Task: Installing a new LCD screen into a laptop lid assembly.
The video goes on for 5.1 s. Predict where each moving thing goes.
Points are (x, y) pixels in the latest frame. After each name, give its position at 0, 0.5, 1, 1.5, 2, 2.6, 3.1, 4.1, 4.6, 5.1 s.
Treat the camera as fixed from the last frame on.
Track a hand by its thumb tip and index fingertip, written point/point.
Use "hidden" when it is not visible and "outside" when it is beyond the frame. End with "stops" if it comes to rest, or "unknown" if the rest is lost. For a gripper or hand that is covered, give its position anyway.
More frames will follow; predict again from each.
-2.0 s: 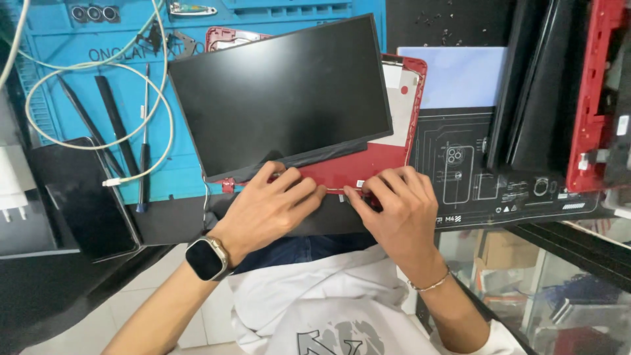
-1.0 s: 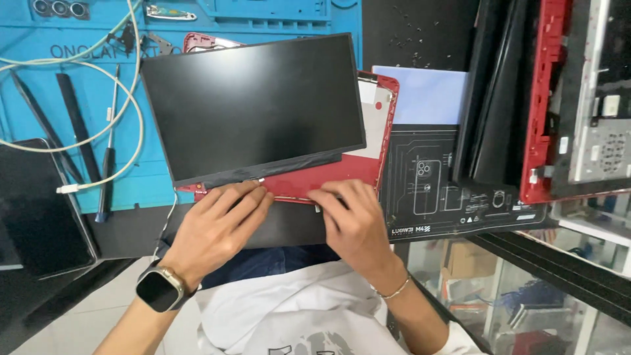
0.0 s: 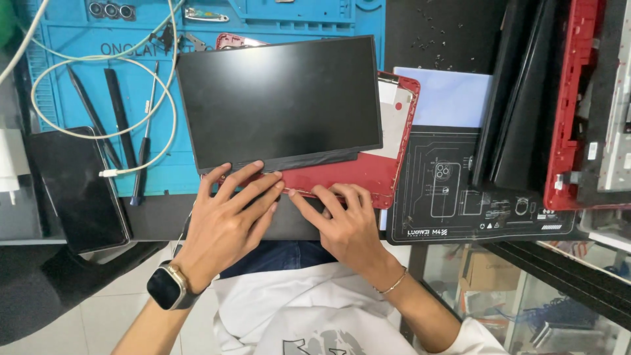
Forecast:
black LCD screen panel: (281, 105) (279, 107) (278, 110) (280, 111) (282, 110) (305, 125) stops
left hand: (272, 209)/(281, 185) (268, 207)/(277, 186) (265, 204)/(269, 192) (261, 133)/(167, 92) (197, 106)/(184, 106) (220, 102)/(217, 103) (222, 102)/(218, 103) (220, 102)/(212, 102) (226, 101)/(212, 99) (270, 122)/(213, 82)
right hand: (327, 210)/(296, 194) (316, 208)/(293, 189) (298, 205)/(285, 191) (303, 205)/(277, 187) (314, 206)/(278, 186) (293, 232)/(284, 195) stops

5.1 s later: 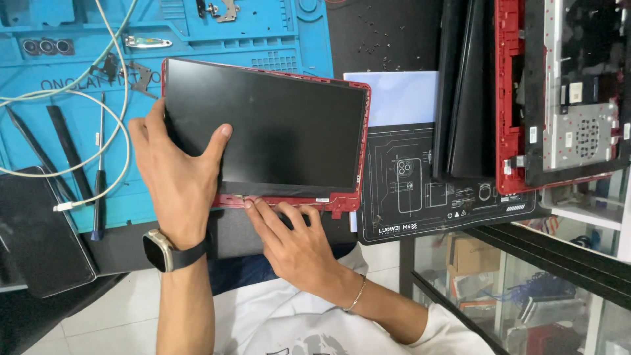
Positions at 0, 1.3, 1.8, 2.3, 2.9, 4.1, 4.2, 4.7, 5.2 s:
left hand: (229, 133)/(163, 99) (234, 134)/(170, 109) (236, 134)/(172, 112) (306, 143)/(274, 82) (341, 172)/(344, 110) (235, 145)/(206, 100) (217, 150)/(175, 109) (208, 154)/(179, 125) (211, 157)/(189, 129)
right hand: (268, 240)/(253, 205) (268, 242)/(253, 205) (269, 242)/(252, 205) (271, 245)/(259, 218) (271, 243)/(263, 223) (306, 180)/(319, 137) (306, 180)/(319, 138) (308, 179)/(321, 141) (337, 168)/(331, 143)

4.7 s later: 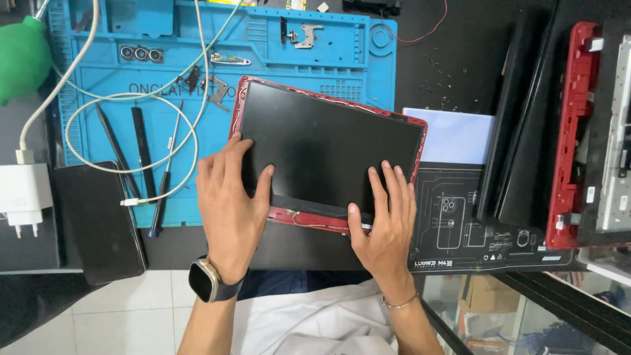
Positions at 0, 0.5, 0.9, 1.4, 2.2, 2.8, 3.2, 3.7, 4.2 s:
black LCD screen panel: (326, 156) (327, 154) (327, 154) (326, 154) (327, 152) (330, 154) (330, 154) (336, 131) (334, 120)
red laptop lid: (324, 161) (326, 159) (325, 158) (323, 158) (324, 156) (329, 159) (329, 159) (334, 136) (333, 125)
left hand: (268, 171)/(248, 142) (270, 174)/(254, 146) (270, 173)/(256, 143) (271, 178)/(263, 142) (267, 176)/(258, 149) (266, 158)/(244, 117) (265, 155)/(235, 114) (264, 135)/(233, 92) (256, 136)/(231, 99)
right hand: (354, 204)/(373, 170) (384, 198)/(382, 174) (421, 188)/(428, 166) (409, 188)/(417, 164) (410, 189)/(417, 167) (398, 182)/(431, 152) (407, 163)/(428, 138) (413, 138)/(434, 109) (353, 131)/(349, 87)

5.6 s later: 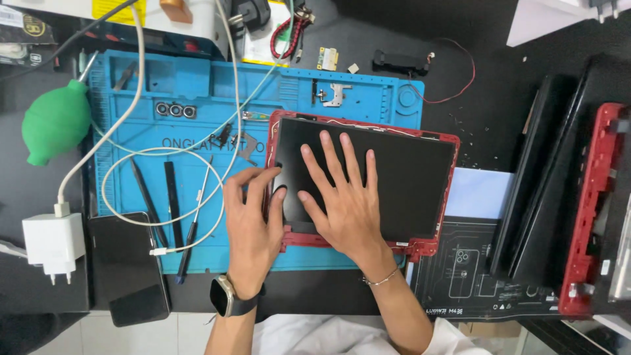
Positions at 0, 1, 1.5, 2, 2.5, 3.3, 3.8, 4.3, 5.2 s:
left hand: (282, 193)/(276, 170) (279, 195)/(266, 158) (267, 193)/(257, 157) (274, 199)/(273, 179) (282, 206)/(287, 175) (339, 180)/(330, 134) (337, 172)/(324, 126) (337, 172)/(322, 126) (338, 174)/(325, 130)
right hand: (300, 194)/(303, 148) (420, 215)/(450, 187) (422, 209)/(447, 184) (419, 209)/(444, 182) (420, 209)/(447, 182) (364, 184)/(360, 145) (362, 183)/(365, 138) stops

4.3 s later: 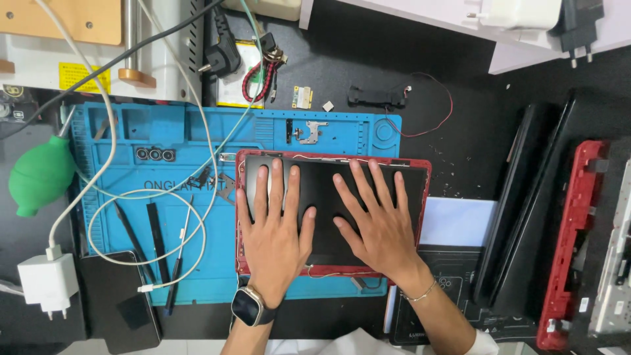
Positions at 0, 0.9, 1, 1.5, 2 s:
left hand: (310, 210)/(292, 167) (310, 212)/(294, 172) (306, 218)/(293, 176) (244, 243)/(225, 215) (321, 254)/(302, 213)

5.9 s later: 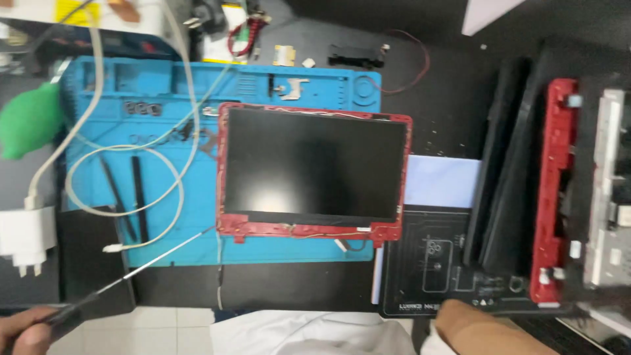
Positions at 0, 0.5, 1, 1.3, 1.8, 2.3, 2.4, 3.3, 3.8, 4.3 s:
black screwdriver with blue cap: (91, 298) (305, 122) (396, 78) (391, 85) (356, 99) (341, 105) (339, 104) (322, 122) (319, 140) (310, 152)
left hand: (60, 310)/(64, 311) (263, 114)/(254, 105) (360, 67)/(360, 59) (362, 74)/(362, 67) (318, 63)/(318, 58) (300, 63)/(299, 59) (299, 64)/(297, 60) (290, 102)/(288, 89) (300, 135)/(291, 120) (296, 150)/(281, 136)

